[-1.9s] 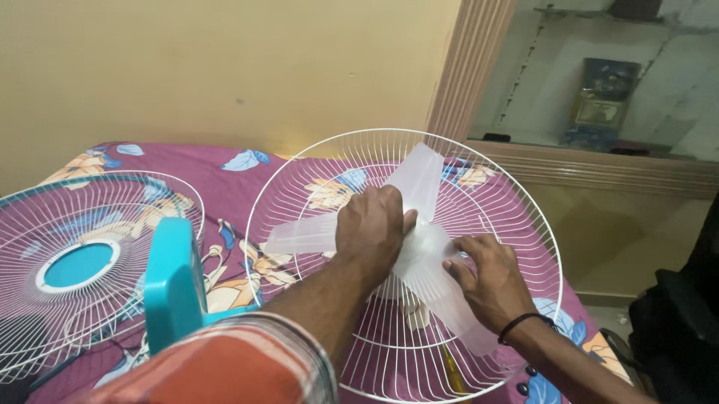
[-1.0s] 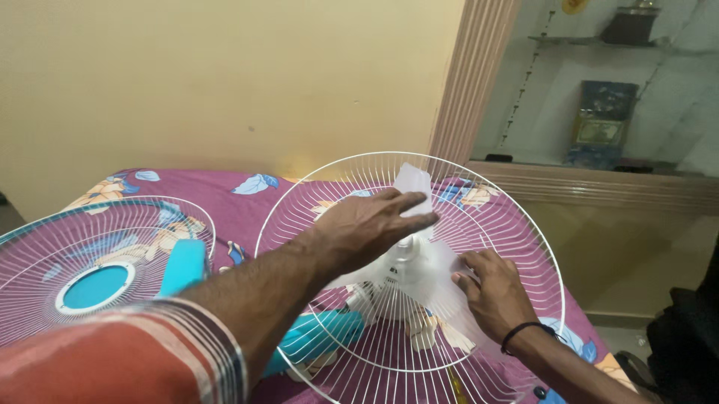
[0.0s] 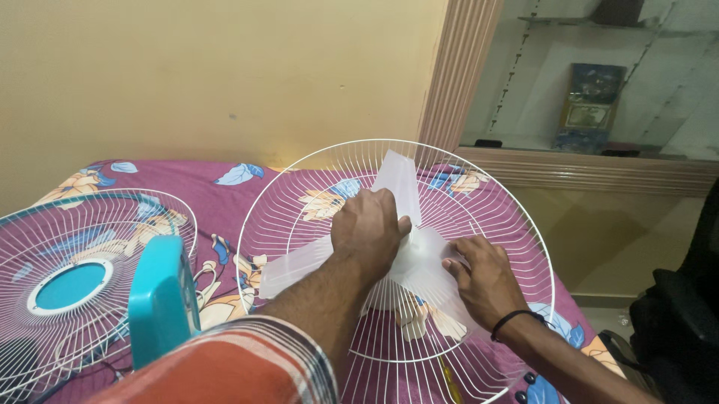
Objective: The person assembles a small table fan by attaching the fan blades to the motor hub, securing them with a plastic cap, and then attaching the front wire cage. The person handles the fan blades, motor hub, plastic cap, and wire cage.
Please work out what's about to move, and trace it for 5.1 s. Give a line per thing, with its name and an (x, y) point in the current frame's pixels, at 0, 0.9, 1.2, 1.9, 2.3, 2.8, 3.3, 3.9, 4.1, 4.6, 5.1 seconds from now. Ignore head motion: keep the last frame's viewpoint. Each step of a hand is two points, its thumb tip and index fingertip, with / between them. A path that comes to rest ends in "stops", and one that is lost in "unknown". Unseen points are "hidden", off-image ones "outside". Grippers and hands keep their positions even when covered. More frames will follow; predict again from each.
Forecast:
left hand: (412, 221)/(383, 215) (386, 230)/(397, 231) (403, 229)/(392, 228) (416, 217)/(377, 222) (396, 247)/(401, 226) (403, 237)/(371, 229) (403, 216)/(379, 219) (394, 240)/(398, 223) (395, 233)/(395, 218) (408, 232)/(369, 238) (409, 219)/(376, 224)

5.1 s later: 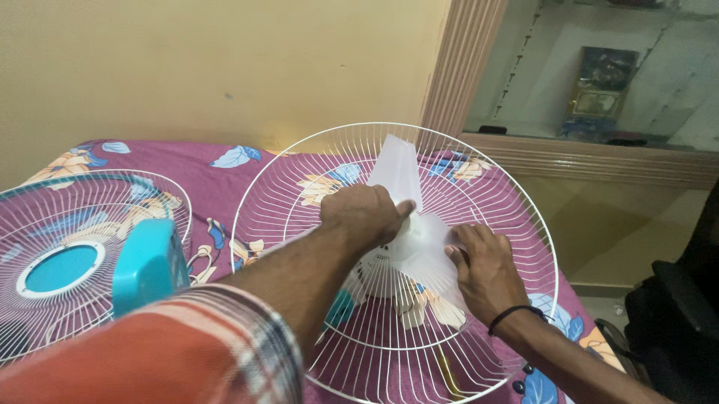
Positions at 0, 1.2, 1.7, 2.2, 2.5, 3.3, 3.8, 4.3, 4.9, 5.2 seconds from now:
left hand: (411, 206)/(377, 211) (392, 227)/(376, 222) (414, 220)/(377, 226) (416, 235)/(390, 212) (416, 231)/(378, 216) (419, 229)/(372, 229) (410, 236)/(394, 210) (411, 233)/(376, 222) (415, 217)/(383, 222) (396, 227)/(379, 200)

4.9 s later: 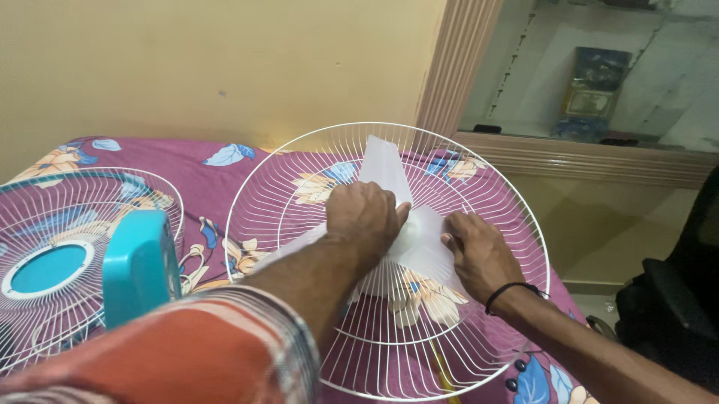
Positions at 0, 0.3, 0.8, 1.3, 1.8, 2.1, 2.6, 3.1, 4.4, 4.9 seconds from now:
left hand: (410, 214)/(378, 219) (392, 223)/(374, 197) (402, 221)/(373, 204) (402, 216)/(361, 220) (380, 243)/(379, 222) (402, 216)/(362, 210) (408, 218)/(360, 210) (402, 207)/(363, 225) (336, 200)/(294, 178) (180, 260)/(114, 258)
right hand: (440, 236)/(450, 233) (441, 234)/(450, 239) (443, 238)/(449, 234) (443, 235)/(452, 236) (443, 234)/(450, 234) (440, 238)/(445, 239) (442, 238)/(448, 239) (441, 234)/(448, 234) (442, 246)/(449, 249) (445, 257)/(451, 249)

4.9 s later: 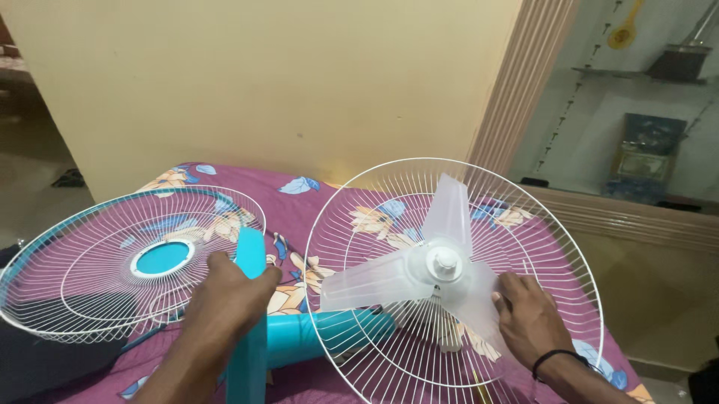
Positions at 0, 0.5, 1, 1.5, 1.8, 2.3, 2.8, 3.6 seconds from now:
teal table fan with white cage and translucent blades: (420, 294) (414, 291) (414, 293) (416, 284) (425, 271) (426, 270) (429, 277) (434, 293)
left hand: (275, 268)/(223, 262) (272, 262)/(240, 256) (278, 286)/(258, 285) (294, 257)/(272, 257) (304, 239)/(288, 242) (318, 230)/(300, 230) (310, 241)/(274, 238) (309, 262)/(257, 239)
right hand: (494, 294)/(500, 287) (557, 304)/(587, 278) (559, 360)/(546, 368) (564, 363)/(563, 339) (564, 354)/(569, 333) (554, 349)/(565, 332) (562, 352)/(559, 353) (567, 375)/(541, 385)

